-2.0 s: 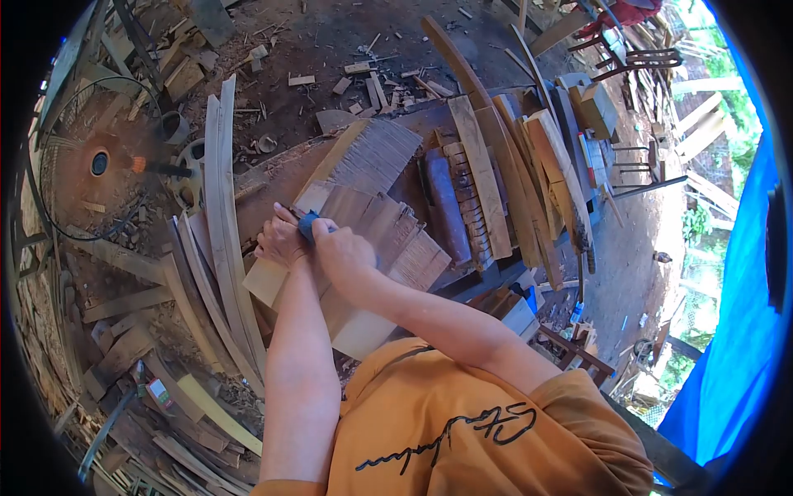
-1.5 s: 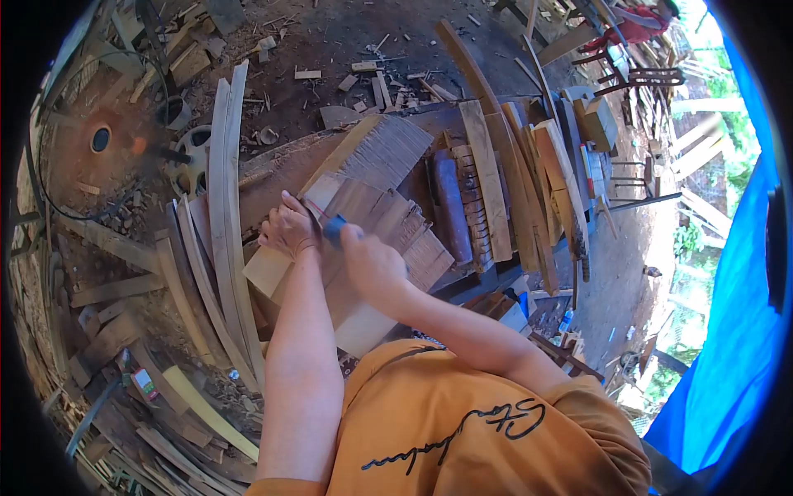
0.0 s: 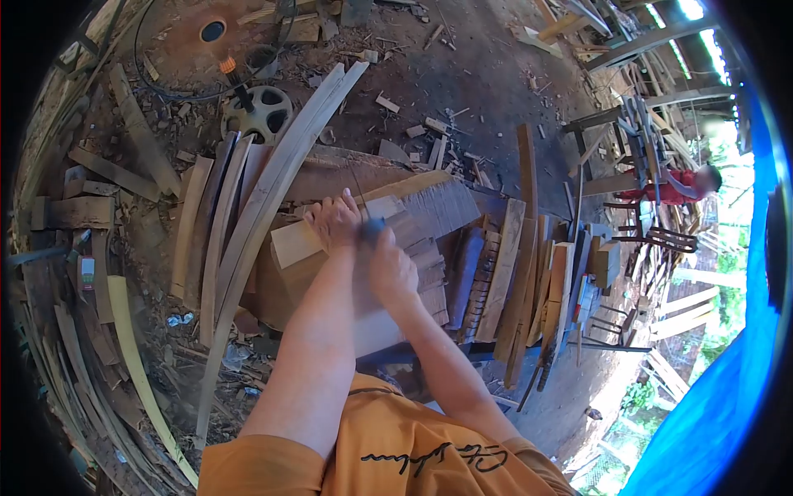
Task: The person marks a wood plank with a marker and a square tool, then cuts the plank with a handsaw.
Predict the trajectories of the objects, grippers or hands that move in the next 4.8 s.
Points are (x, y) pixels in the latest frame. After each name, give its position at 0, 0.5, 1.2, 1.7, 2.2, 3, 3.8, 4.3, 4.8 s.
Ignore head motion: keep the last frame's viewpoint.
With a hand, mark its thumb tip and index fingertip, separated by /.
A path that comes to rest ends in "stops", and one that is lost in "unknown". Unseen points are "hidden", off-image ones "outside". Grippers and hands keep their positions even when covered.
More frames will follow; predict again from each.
handsaw with blue and black handle: (372, 229) (379, 250) (378, 240) (385, 257) (371, 223) (370, 214) (371, 216) (381, 244) (377, 225)
right hand: (383, 256)/(388, 247) (387, 270)/(393, 262) (385, 268)/(392, 260) (392, 282)/(397, 273) (383, 249)/(388, 240) (380, 243)/(386, 233) (380, 244)/(386, 236) (389, 264)/(395, 258) (381, 248)/(388, 240)

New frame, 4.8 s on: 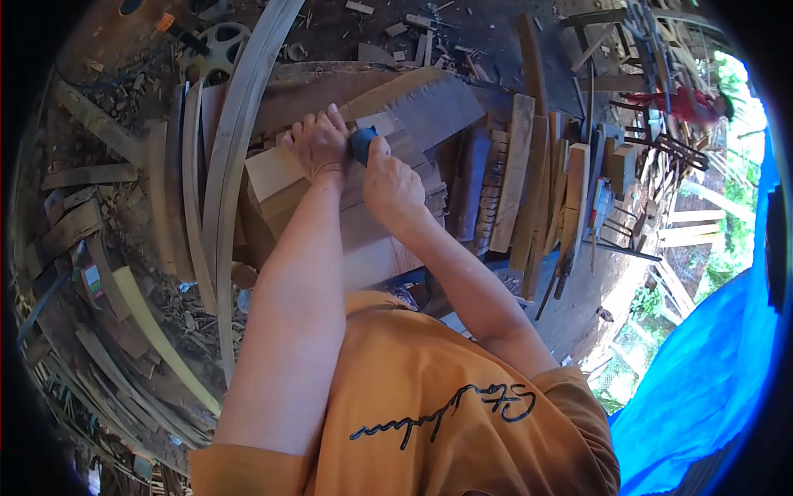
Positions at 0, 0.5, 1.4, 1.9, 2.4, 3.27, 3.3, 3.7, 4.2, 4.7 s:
handsaw with blue and black handle: (362, 141) (381, 173) (534, 189) stops
right hand: (371, 168)/(378, 156) (394, 204)/(403, 193) (518, 199)/(545, 188) (428, 309)/(422, 312) (434, 360)/(433, 355) (466, 314)/(463, 299) (467, 313)/(464, 297) (459, 312)/(454, 294) (441, 329)/(435, 309) (465, 307)/(472, 291)

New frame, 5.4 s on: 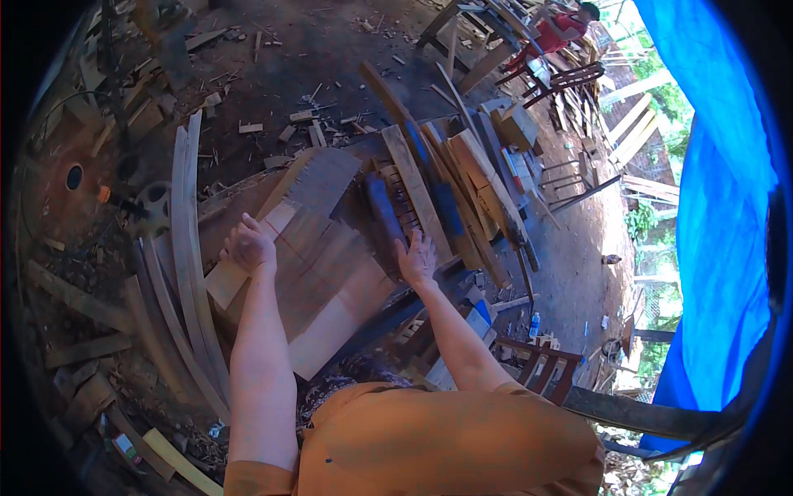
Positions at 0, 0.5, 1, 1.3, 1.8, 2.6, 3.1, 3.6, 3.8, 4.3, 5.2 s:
handsaw with blue and black handle: (444, 198) (444, 198) (455, 190) (402, 207) (294, 231) (279, 241) (305, 251) (307, 260) (305, 261) (305, 258) (301, 265)
right hand: (403, 240)/(418, 232) (440, 208)/(460, 199) (448, 199)/(459, 195) (414, 213)/(402, 223) (301, 241)/(309, 236) (284, 254)/(294, 236) (303, 266)/(315, 250) (314, 282)/(320, 257) (316, 284)/(321, 255) (309, 277)/(318, 257) (316, 278)/(318, 263)

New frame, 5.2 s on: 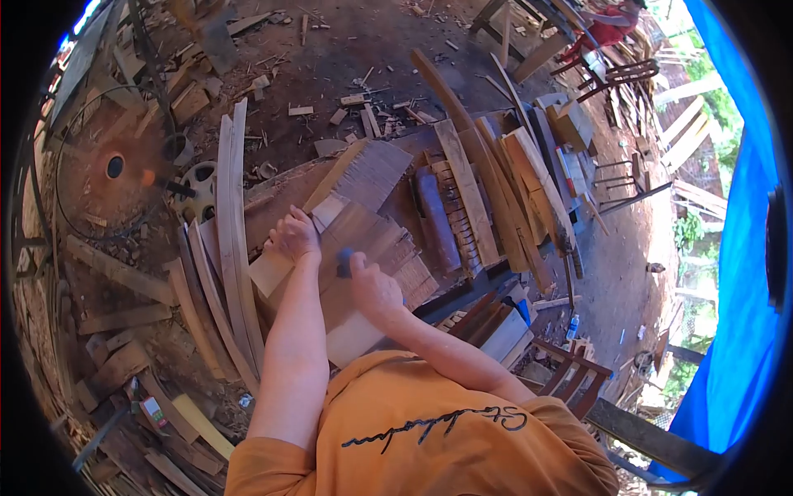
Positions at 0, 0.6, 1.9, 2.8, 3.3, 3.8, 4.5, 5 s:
handsaw with blue and black handle: (346, 260) (357, 255) (328, 234) (312, 218) (336, 237) (319, 220) (316, 221) (310, 216)
right hand: (360, 275)/(363, 260) (370, 280)/(375, 264) (335, 255)/(341, 236) (331, 242)/(332, 229) (347, 256)/(349, 239) (335, 244)/(336, 229) (331, 242)/(332, 231) (326, 233)/(330, 224)

